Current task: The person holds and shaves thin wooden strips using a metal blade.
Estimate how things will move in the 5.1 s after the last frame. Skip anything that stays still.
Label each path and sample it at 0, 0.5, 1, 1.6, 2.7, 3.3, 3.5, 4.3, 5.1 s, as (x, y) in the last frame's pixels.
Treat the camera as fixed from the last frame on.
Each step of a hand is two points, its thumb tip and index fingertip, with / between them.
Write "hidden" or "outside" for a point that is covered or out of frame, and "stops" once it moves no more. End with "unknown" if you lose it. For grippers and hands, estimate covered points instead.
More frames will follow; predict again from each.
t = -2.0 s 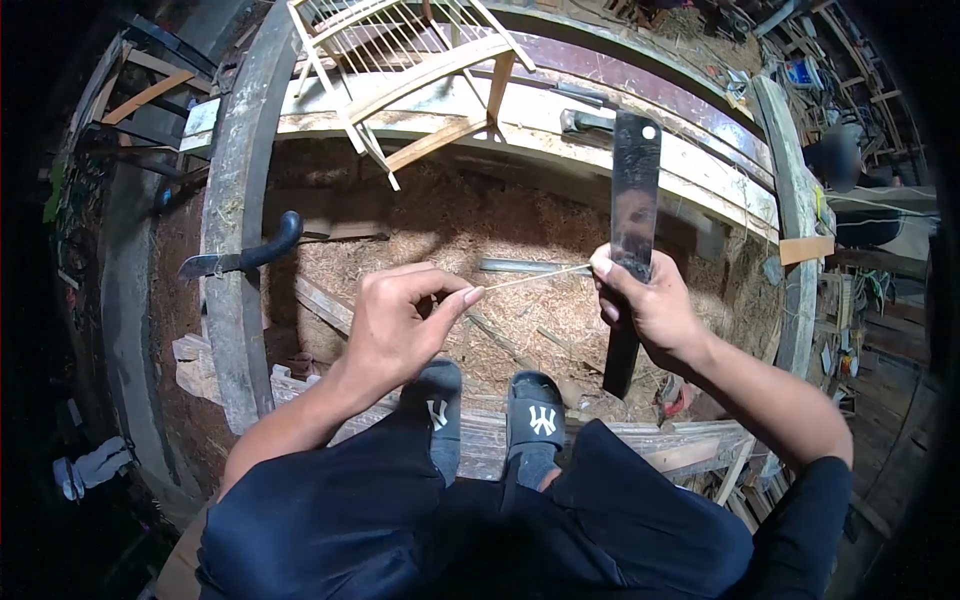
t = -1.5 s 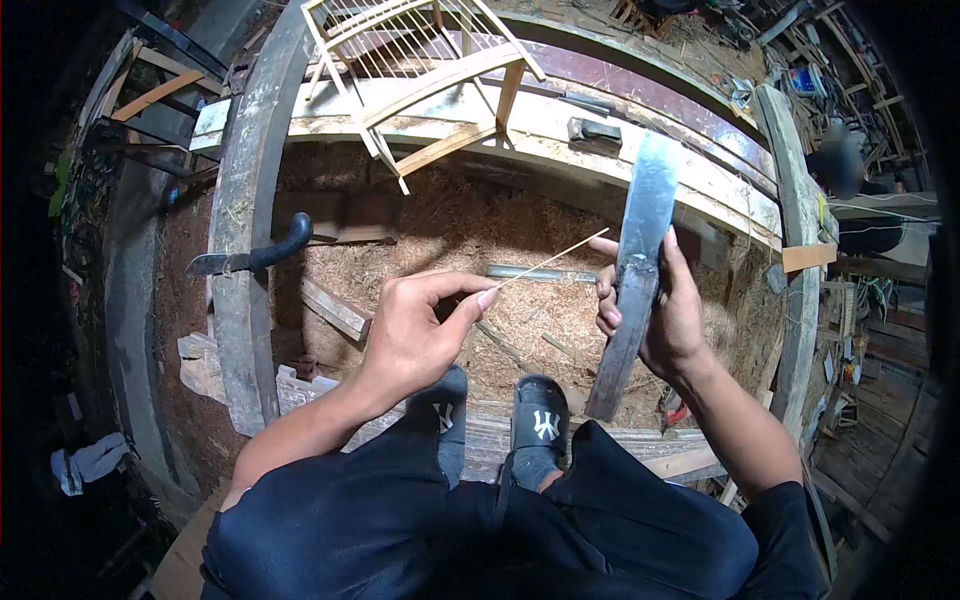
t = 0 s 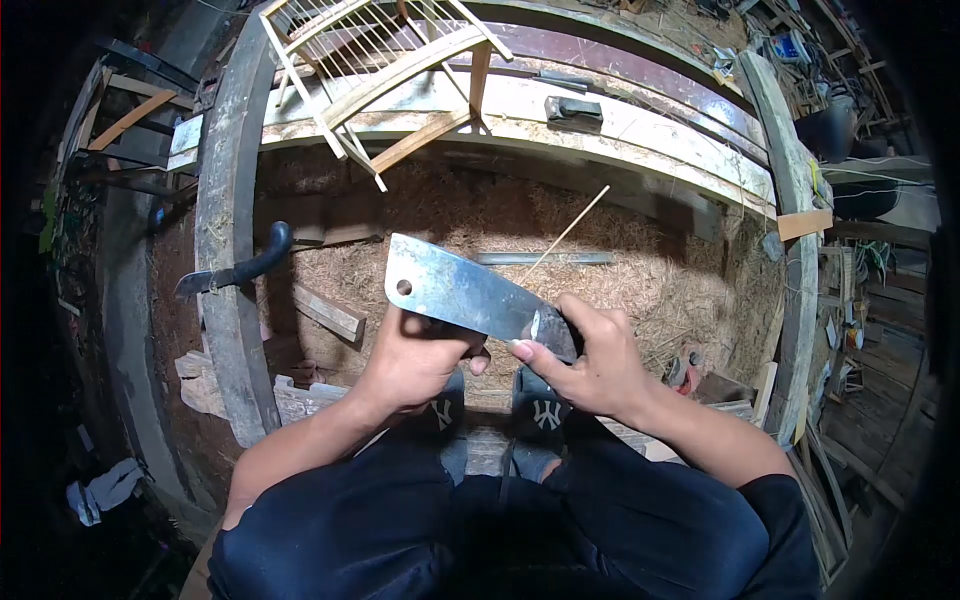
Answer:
metal cleaver with black handle: (487, 303) (481, 309) (476, 320) (480, 298) (643, 208) (657, 185) (641, 186) (491, 307) (494, 299)
thin wooden strip: (510, 292) (504, 308) (508, 314) (509, 308) (511, 310) (523, 316) (516, 318) (509, 322) (506, 319)
left hand: (480, 331)/(474, 308) (483, 333)/(487, 317) (487, 346)/(494, 340) (487, 338)/(492, 340) (500, 325)/(516, 295) (513, 331)/(527, 305) (511, 323)/(528, 297) (495, 340)/(502, 333) (494, 342)/(497, 324)
right hand: (516, 350)/(551, 332) (514, 358)/(551, 336) (513, 368)/(555, 342) (519, 348)/(565, 337) (637, 196)/(618, 237) (601, 218)/(596, 231) (596, 223)/(592, 256) (530, 341)/(566, 323) (534, 348)/(565, 337)

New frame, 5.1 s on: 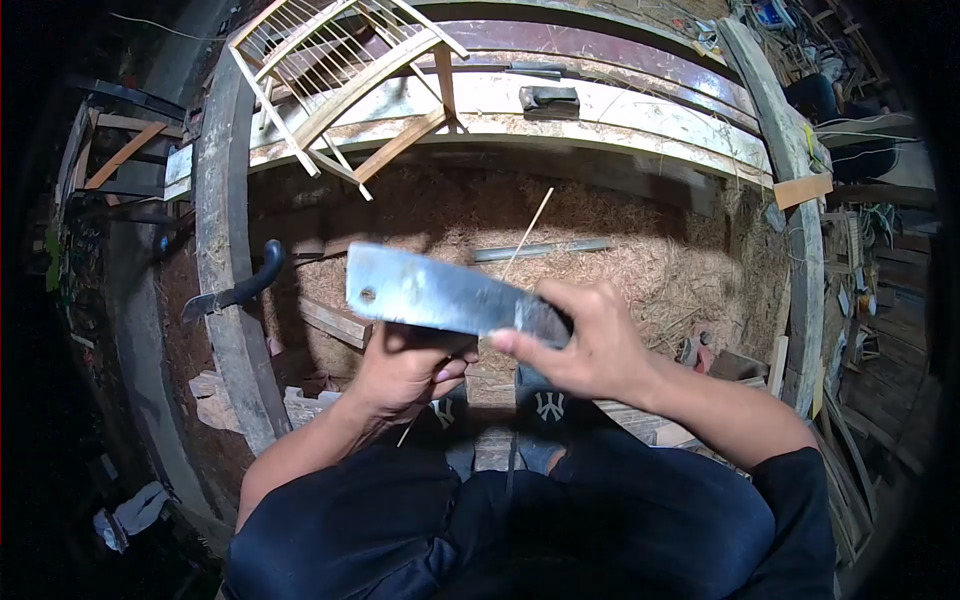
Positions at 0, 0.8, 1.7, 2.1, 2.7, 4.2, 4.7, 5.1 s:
metal cleaver with black handle: (462, 297) (488, 262) (587, 167) (472, 256) (455, 310) (478, 265) (493, 241) (472, 269)
thin wooden strip: (478, 315) (476, 316) (483, 324) (459, 339) (453, 344) stops
left hand: (467, 339)/(470, 321) (474, 327)/(489, 305) (485, 322)/(502, 286) (471, 309)/(484, 272) (465, 320)/(477, 290) (472, 329)/(475, 318) (476, 320)/(489, 313) (471, 328)/(480, 318)
right hand: (504, 342)/(540, 328) (518, 306)/(549, 306) (540, 229)/(546, 241) (515, 302)/(538, 313) (496, 347)/(535, 320) (512, 316)/(544, 305) (521, 300)/(554, 297) (512, 311)/(541, 298)

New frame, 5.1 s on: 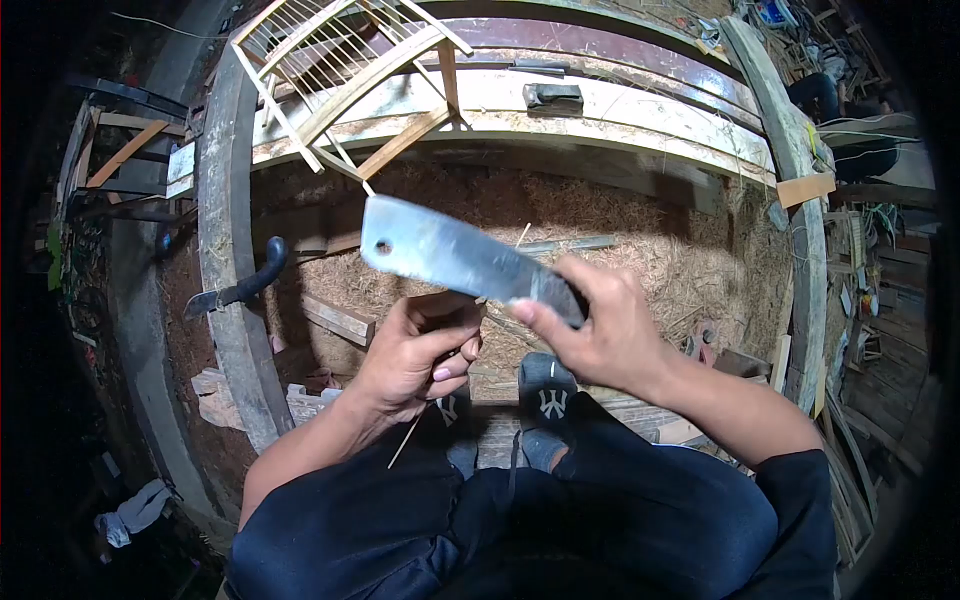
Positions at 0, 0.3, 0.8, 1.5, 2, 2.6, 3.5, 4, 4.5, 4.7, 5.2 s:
metal cleaver with black handle: (477, 265) (475, 270) (465, 286) (483, 257) (475, 262) (488, 242) (588, 181) (622, 162) (466, 302) (478, 282) (474, 289)
thin wooden strip: (461, 343) (461, 342) (462, 342) (461, 346) (459, 344) (457, 346) (468, 343) (487, 325) stops
left hand: (476, 324)/(485, 314) (473, 316)/(476, 321) (472, 313)/(478, 311) (481, 320)/(481, 317) (473, 312)/(476, 312) (475, 320)/(488, 307) (482, 313)/(505, 284) (490, 313)/(509, 288) (472, 320)/(481, 288) (472, 321)/(473, 298) (474, 322)/(474, 311)
right hand: (517, 308)/(546, 294) (519, 305)/(548, 300) (512, 317)/(542, 297) (512, 310)/(546, 298) (509, 314)/(543, 308) (523, 289)/(553, 283) (542, 223)/(541, 242) (570, 204)/(565, 217) (510, 343)/(540, 286) (506, 336)/(546, 284) (507, 341)/(545, 292)

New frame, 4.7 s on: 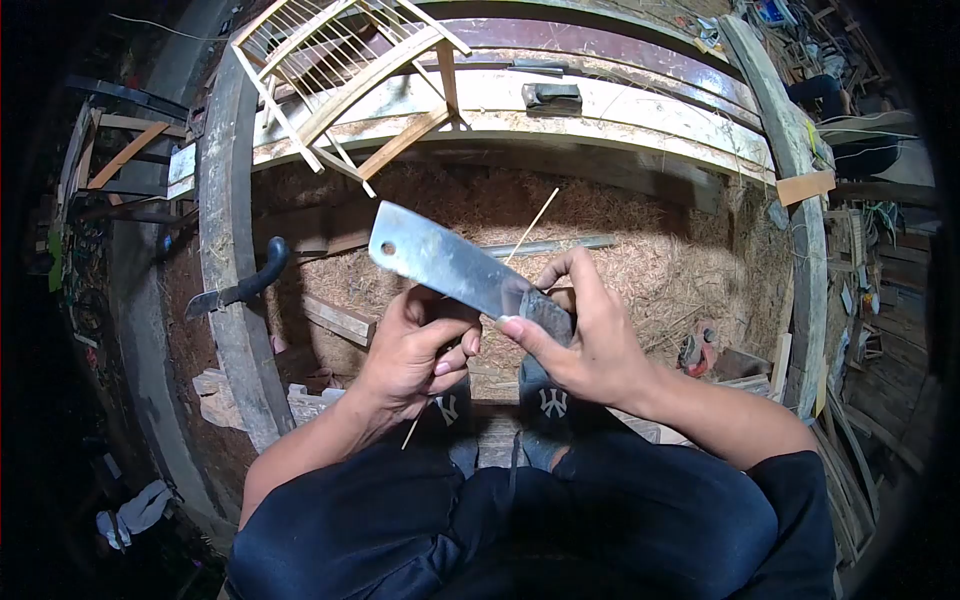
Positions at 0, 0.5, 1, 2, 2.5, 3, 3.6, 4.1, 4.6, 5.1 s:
metal cleaver with black handle: (477, 279) (473, 286) (474, 288) (466, 294) (481, 275) (511, 228) (594, 181) (602, 183) (620, 172) (638, 169)
left hand: (471, 318)/(472, 296) (473, 319)/(473, 309) (478, 314)/(490, 305) (476, 320)/(482, 306) (479, 317)/(484, 321) (482, 315)/(500, 292) (480, 313)/(499, 287) (487, 313)/(506, 288) (496, 321)/(511, 299) (474, 307)/(485, 291)
right hand: (505, 332)/(544, 281) (506, 337)/(543, 289) (508, 337)/(551, 290) (506, 340)/(544, 293) (515, 318)/(553, 281) (533, 290)/(572, 267) (592, 189)/(607, 205) (558, 223)/(566, 240) (570, 212)/(571, 222) (580, 217)/(577, 214)

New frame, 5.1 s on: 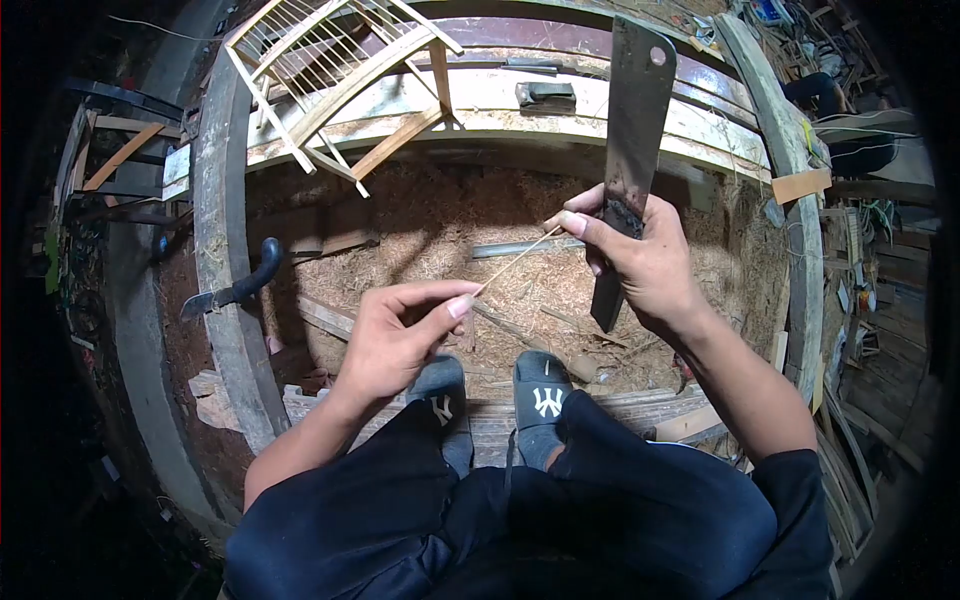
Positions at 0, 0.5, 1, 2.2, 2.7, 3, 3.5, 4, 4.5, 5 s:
metal cleaver with black handle: (630, 168) (625, 199) (623, 209) (669, 214) (463, 277) (450, 297) (475, 269) (475, 283) (498, 261) (618, 185)
thin wooden strip: (463, 306) (435, 281) (424, 285) (521, 268) (488, 265) (488, 266) (492, 270) (492, 271) (493, 271) (509, 278)
left hand: (466, 308)/(476, 292) (434, 285)/(431, 272) (435, 289)/(428, 277) (463, 307)/(474, 298) (458, 304)/(466, 279) (460, 314)/(473, 279) (465, 322)/(473, 292) (466, 329)/(477, 299) (467, 328)/(488, 285) (471, 326)/(496, 285)
right hand: (571, 217)/(569, 213) (559, 239)/(556, 242) (562, 247)/(555, 259) (635, 201)/(625, 193) (498, 314)/(515, 285) (492, 334)/(515, 304) (506, 313)/(535, 295) (510, 323)/(539, 305) (523, 304)/(548, 292) (573, 187)/(579, 169)

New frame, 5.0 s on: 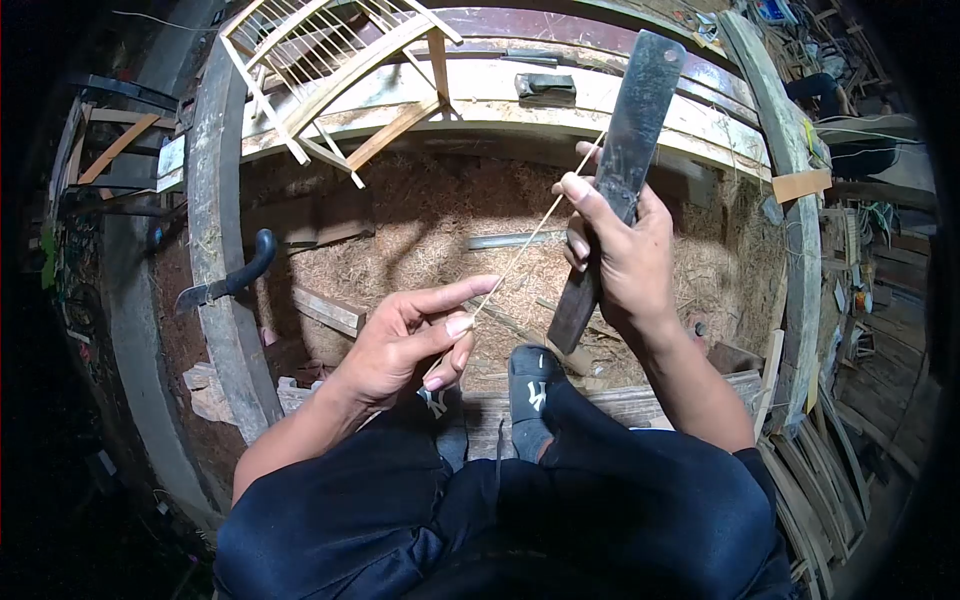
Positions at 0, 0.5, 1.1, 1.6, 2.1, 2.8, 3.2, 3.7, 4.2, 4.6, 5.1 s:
metal cleaver with black handle: (619, 180) (529, 184) (435, 291) (460, 275) (467, 267) (617, 180) (630, 168) (458, 280) (443, 285) (463, 262) (447, 283)
thin wooden strip: (506, 273) (487, 267) (476, 265) (478, 279) (480, 273) (494, 277) (499, 281) (481, 276) (465, 280) (461, 287) (465, 289)
left hand: (466, 322)/(493, 280) (464, 304)/(483, 266) (438, 299)/(458, 272) (454, 319)/(465, 288) (448, 312)/(473, 286) (456, 319)/(483, 281) (466, 322)/(490, 283) (454, 302)/(468, 280) (432, 293)/(443, 300) (446, 300)/(464, 296) (439, 296)/(448, 301)
right hand: (573, 182)/(579, 163) (527, 241)/(531, 197) (476, 335)/(512, 298) (495, 313)/(534, 292) (502, 306)/(539, 286) (600, 171)/(586, 191) (569, 178)/(575, 168) (509, 302)/(520, 241) (484, 335)/(506, 306) (492, 316)/(520, 289) (481, 334)/(509, 309)

